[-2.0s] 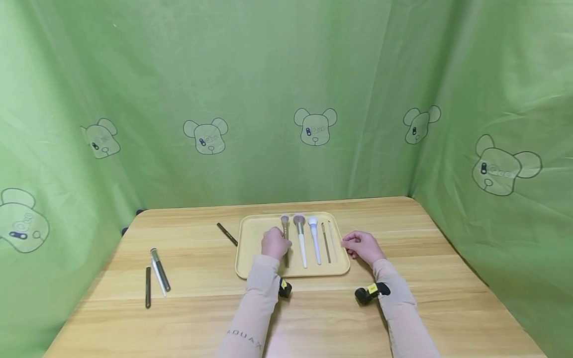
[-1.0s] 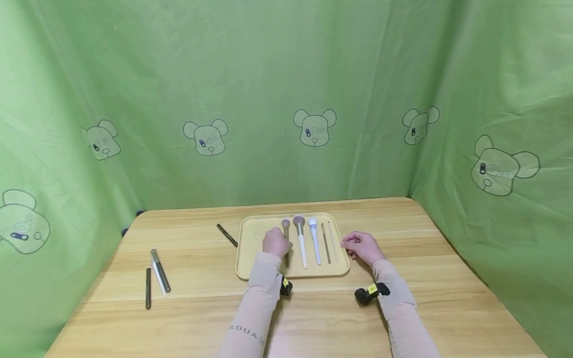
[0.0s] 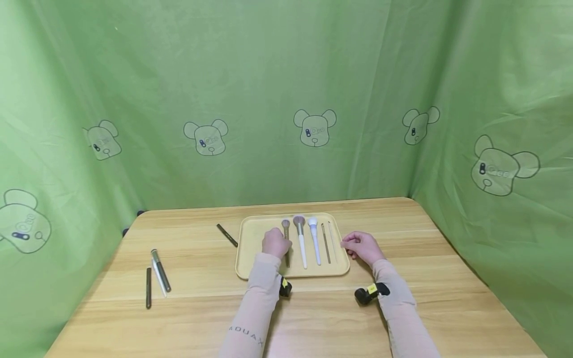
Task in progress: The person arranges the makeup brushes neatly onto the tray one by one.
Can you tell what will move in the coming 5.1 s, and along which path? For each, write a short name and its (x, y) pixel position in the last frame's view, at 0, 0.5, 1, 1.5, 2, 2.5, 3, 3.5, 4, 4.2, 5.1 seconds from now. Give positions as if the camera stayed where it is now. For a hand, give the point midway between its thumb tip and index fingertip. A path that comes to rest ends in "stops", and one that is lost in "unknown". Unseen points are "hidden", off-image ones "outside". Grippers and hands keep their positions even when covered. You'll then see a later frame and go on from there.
left hand: (302, 243) (297, 237) (285, 235) (264, 231) (245, 233) (243, 238) stops

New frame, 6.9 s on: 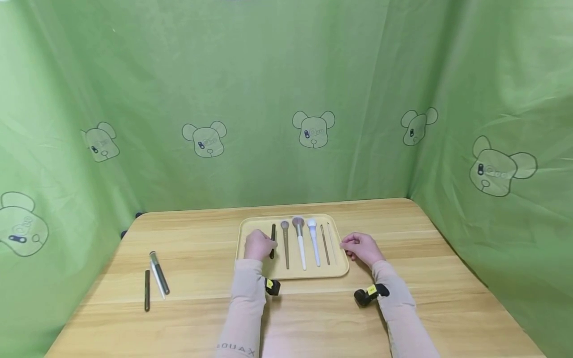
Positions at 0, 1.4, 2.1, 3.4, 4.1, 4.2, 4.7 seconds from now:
left hand: (288, 246) (291, 252) (291, 250) (271, 237) (246, 236) (239, 238) (218, 241)

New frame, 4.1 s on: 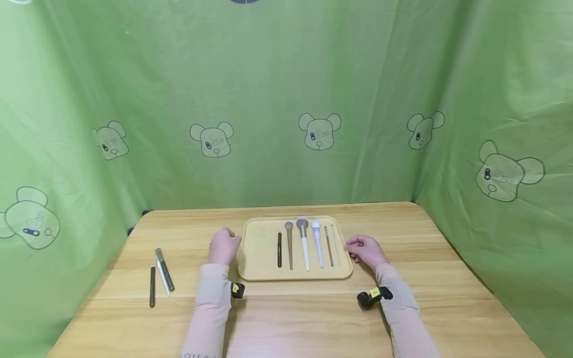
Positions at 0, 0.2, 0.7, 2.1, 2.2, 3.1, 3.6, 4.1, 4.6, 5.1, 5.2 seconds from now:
black makeup pencil: (152, 286) (152, 286) (152, 286) (152, 286) (152, 286) (152, 287) (151, 286) (152, 277) (162, 268) (180, 257) (183, 257)
left hand: (251, 236) (244, 237) (223, 240) (168, 270) (168, 273) (170, 283) (169, 282) (172, 271) (180, 261) (197, 254) (200, 252)

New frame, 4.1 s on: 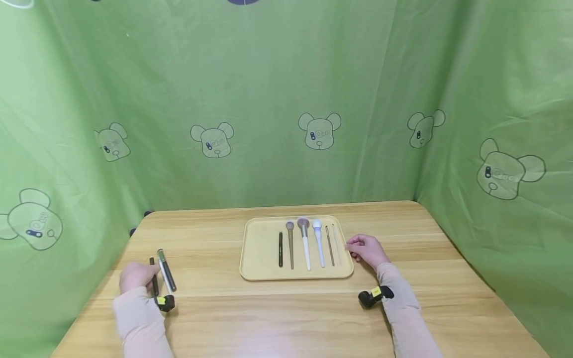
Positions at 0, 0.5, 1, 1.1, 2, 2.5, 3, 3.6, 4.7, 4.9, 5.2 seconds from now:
black makeup pencil: (154, 277) (164, 268) (181, 258) (184, 257) (227, 249) (242, 248) (255, 248) (265, 249) (271, 250) stops
left hand: (173, 271) (182, 261) (198, 254) (202, 252) (243, 244) (257, 244) (271, 244) (280, 246) (287, 247) stops

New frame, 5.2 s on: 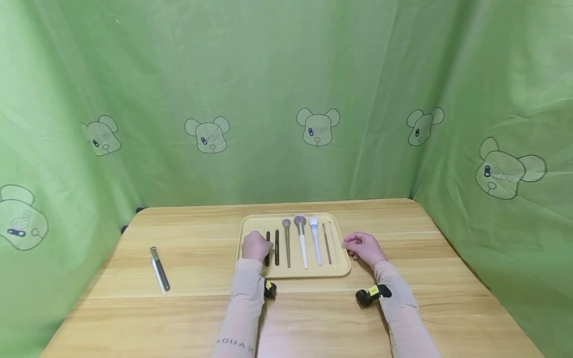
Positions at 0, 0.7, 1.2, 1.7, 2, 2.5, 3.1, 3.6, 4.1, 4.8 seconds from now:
left hand: (284, 246) (283, 244) (280, 241) (274, 237) (267, 236) (246, 236) (221, 242) (191, 245) (168, 256) (170, 269)

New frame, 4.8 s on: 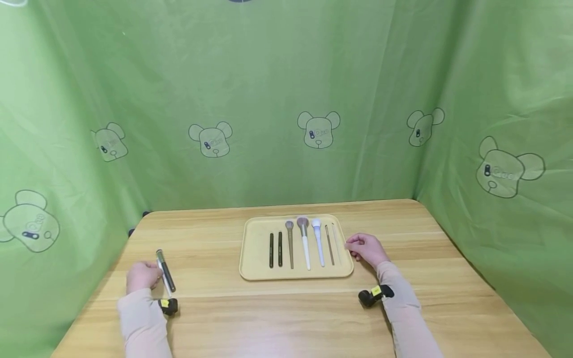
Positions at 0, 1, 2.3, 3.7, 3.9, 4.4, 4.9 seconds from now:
thin white makeup brush: (164, 277) (161, 282) (157, 281) (173, 256) (180, 253) (205, 246) (223, 244)
left hand: (176, 271) (174, 278) (174, 273) (190, 250) (197, 246) (221, 239) (240, 237)

